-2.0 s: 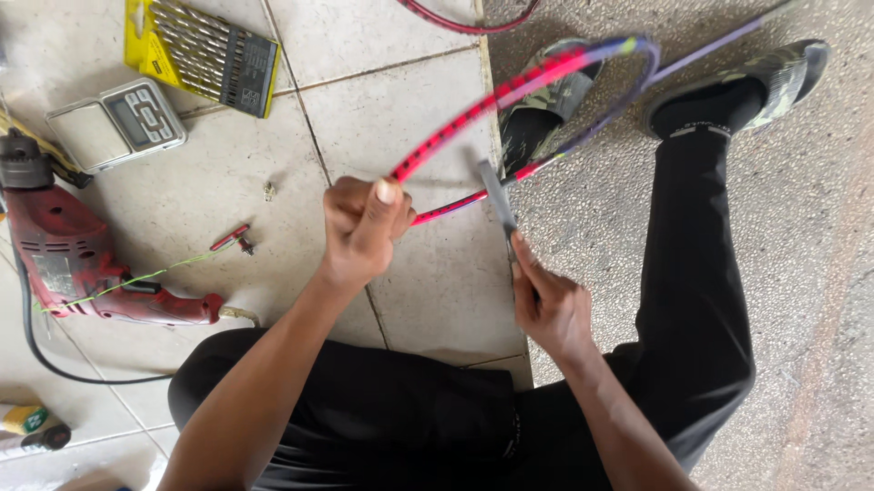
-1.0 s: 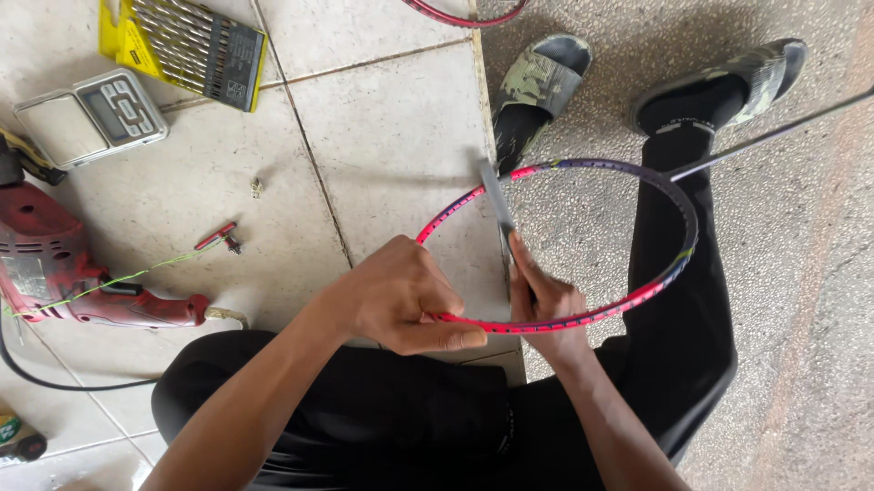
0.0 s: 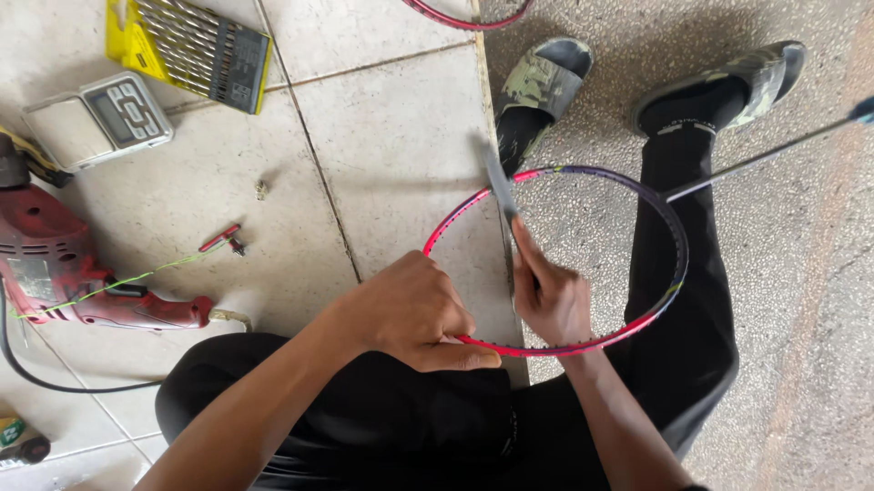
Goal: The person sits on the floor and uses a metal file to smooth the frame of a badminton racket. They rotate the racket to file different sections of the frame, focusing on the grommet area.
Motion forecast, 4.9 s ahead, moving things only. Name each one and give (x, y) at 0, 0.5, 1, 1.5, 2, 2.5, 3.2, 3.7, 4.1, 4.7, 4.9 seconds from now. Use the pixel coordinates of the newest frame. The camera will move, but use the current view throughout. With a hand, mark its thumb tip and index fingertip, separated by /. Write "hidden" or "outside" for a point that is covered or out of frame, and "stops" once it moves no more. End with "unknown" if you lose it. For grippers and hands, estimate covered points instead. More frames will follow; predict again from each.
pink and purple badminton racket: (662, 199) (650, 212) (636, 221) (635, 221) (635, 219) (643, 215) (648, 212) (667, 187) (674, 151) (676, 155) (672, 162)
metal file with blue handle: (507, 203) (506, 201) (505, 197) (504, 199) (501, 207) (508, 184) (513, 188) (509, 211) (508, 217) (511, 203) (510, 192)
left hand: (496, 360)/(426, 333) (496, 368)/(436, 349) (489, 359)/(433, 347) (490, 358)/(433, 346) (489, 357)/(437, 348) (497, 361)/(435, 349) (496, 363)/(437, 349) (505, 367)/(431, 342) (483, 322)/(404, 318) stops
right hand: (525, 257)/(514, 220) (528, 255)/(516, 214) (527, 252)/(515, 212) (526, 252)/(513, 213) (526, 262)/(511, 221) (534, 239)/(522, 198) (535, 239)/(524, 200) (528, 265)/(518, 225) (525, 269)/(513, 231) (528, 258)/(518, 220) (528, 244)/(517, 207)

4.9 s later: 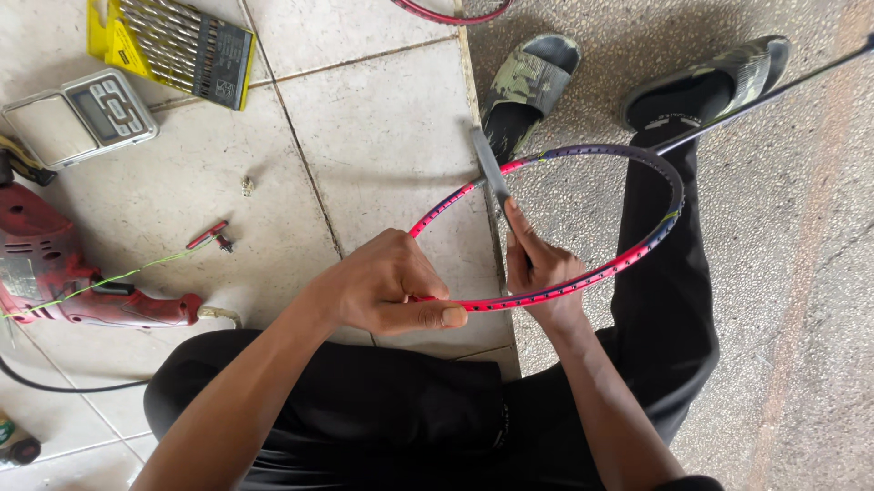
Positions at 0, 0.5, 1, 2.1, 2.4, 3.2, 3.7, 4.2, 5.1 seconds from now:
pink and purple badminton racket: (651, 153) (659, 143) (644, 112) (581, 22) (609, 51) (662, 142) (644, 257) (599, 334) (572, 334)
metal file with blue handle: (498, 187) (499, 214) (494, 172) (491, 182) (563, 180) (719, 223) (715, 192) (604, 209) (546, 234)
left hand: (468, 313)/(394, 309) (453, 276)/(382, 292) (418, 218)/(371, 257) (321, 97)/(325, 170) (331, 114)/(325, 175) (506, 307)/(531, 268) (476, 340)/(465, 338) (505, 242)/(511, 238) (511, 221)/(504, 218)
right hand: (517, 238)/(506, 201) (517, 266)/(506, 227) (517, 230)/(507, 190) (507, 230)/(507, 200) (533, 220)/(542, 220) (605, 248)/(624, 272) (614, 274)/(627, 263) (580, 257)/(598, 276) (563, 262)/(578, 260)

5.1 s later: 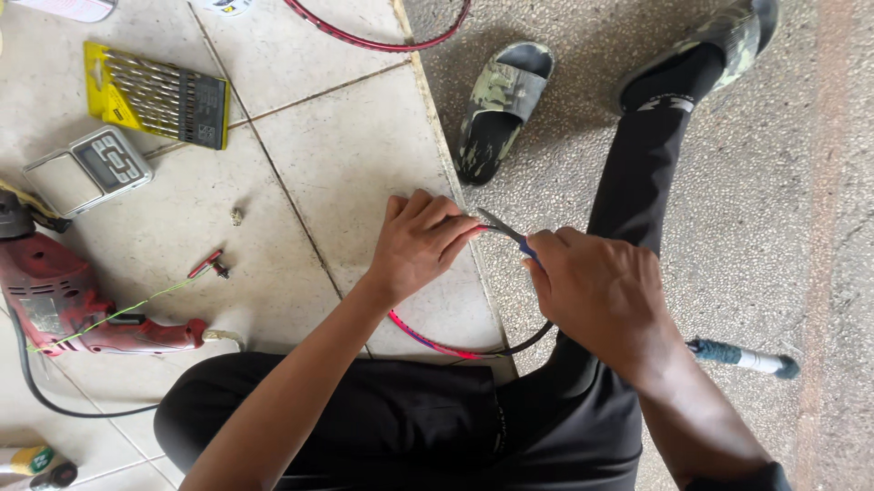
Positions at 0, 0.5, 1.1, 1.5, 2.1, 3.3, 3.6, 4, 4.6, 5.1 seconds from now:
pink and purple badminton racket: (546, 329) (544, 324) (548, 319) (548, 322) (558, 319) (570, 324) (569, 328) (574, 317) (554, 322) (559, 322)
metal file with blue handle: (513, 235) (501, 234) (514, 240) (500, 230) (518, 234) (538, 244) (538, 243) (539, 242) (515, 234) (528, 245)
left hand: (479, 225)/(473, 223) (480, 225)/(472, 227) (480, 224)/(472, 226) (485, 224)/(478, 225) stops
right hand: (531, 260)/(547, 256) (525, 259)/(534, 259) (542, 270)/(553, 269) (524, 255)/(536, 262) (541, 264)/(553, 265) (561, 279)/(564, 269) (557, 279)/(564, 273) (570, 274)/(578, 269) (537, 269)/(548, 263) (557, 285)/(564, 283)

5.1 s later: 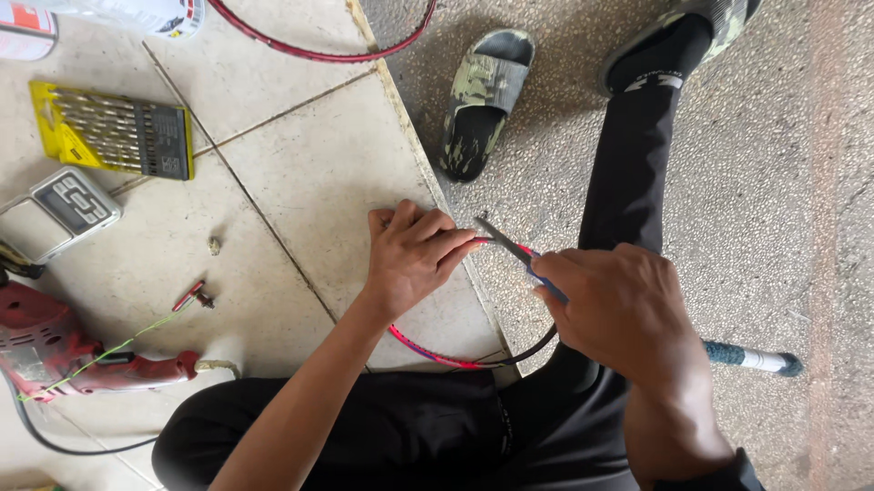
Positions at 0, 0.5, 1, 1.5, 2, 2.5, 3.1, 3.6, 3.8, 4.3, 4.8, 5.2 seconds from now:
metal file with blue handle: (516, 251) (508, 247) (496, 240) (493, 237) (510, 247) (523, 248) (519, 246) (496, 239) (498, 242) (507, 243) (507, 243) (497, 239)
right hand: (549, 290)/(557, 288) (540, 279)/(542, 272) (530, 275)/(530, 268) (522, 263)/(531, 264) (535, 275)/(544, 272) (548, 283)/(550, 272) (545, 281)/(549, 272) (524, 267)/(530, 266) (526, 272)/(534, 269) (532, 275)/(541, 274) (533, 274)/(543, 274) (526, 265)/(535, 265)

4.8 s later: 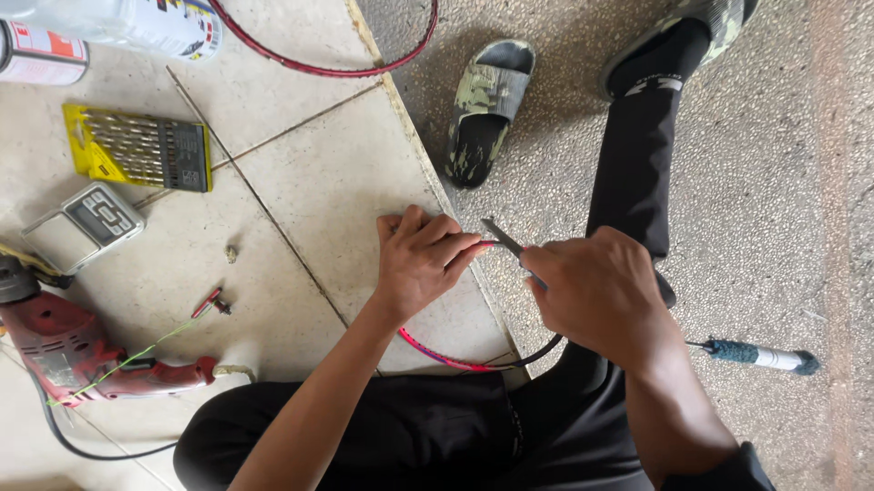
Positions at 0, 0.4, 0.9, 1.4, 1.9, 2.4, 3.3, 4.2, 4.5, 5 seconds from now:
pink and purple badminton racket: (557, 338) (563, 330) (564, 330) (562, 328) (562, 332) (571, 327) (590, 400) (554, 345) (549, 344) (541, 351)
metal file with blue handle: (512, 245) (502, 242) (498, 242) (493, 237) (498, 241) (559, 189) (627, 255) outside (509, 452) (519, 478)
left hand: (485, 240)/(476, 243) (486, 240)/(474, 243) (483, 240)/(473, 243) (482, 242)/(471, 243) (482, 240)/(472, 244) (475, 246)/(469, 244) outside (496, 394)/(404, 399) (491, 382)/(413, 380) (494, 386)/(411, 384)
right hand: (539, 275)/(549, 275) (532, 267)/(540, 266) (528, 268)/(533, 262) (525, 259)/(526, 262) (527, 267)/(529, 268) (558, 244)/(571, 253) (578, 451)/(616, 424) outside outside outside

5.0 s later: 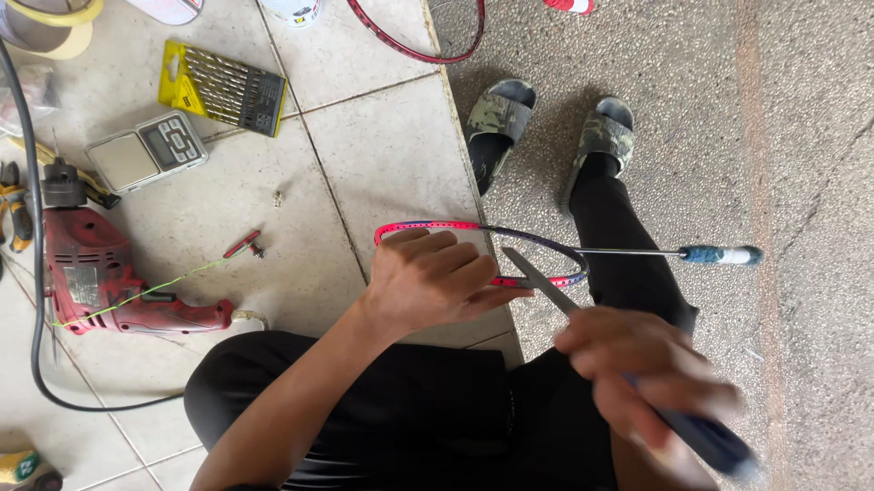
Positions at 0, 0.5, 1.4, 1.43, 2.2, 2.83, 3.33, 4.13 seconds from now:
pink and purple badminton racket: (576, 251) (570, 252) (570, 252) (569, 251) (573, 251) (571, 254) (554, 203) (703, 65)
metal file with blue handle: (574, 312) (578, 320) (564, 312) (556, 303) (607, 316) (553, 301) (572, 291) (599, 278)
left hand: (534, 285)/(463, 284) (536, 289)/(467, 284) (531, 287)/(461, 279) (529, 285)/(462, 279) (529, 284)/(460, 275) (533, 287)/(466, 279) (493, 256)/(412, 269) (503, 278)/(514, 231)
right hand: (644, 424)/(652, 393) (702, 471)/(685, 404) (646, 434)/(645, 396) (642, 417)/(639, 379) (741, 448)/(719, 385) (644, 412)/(621, 366) unknown

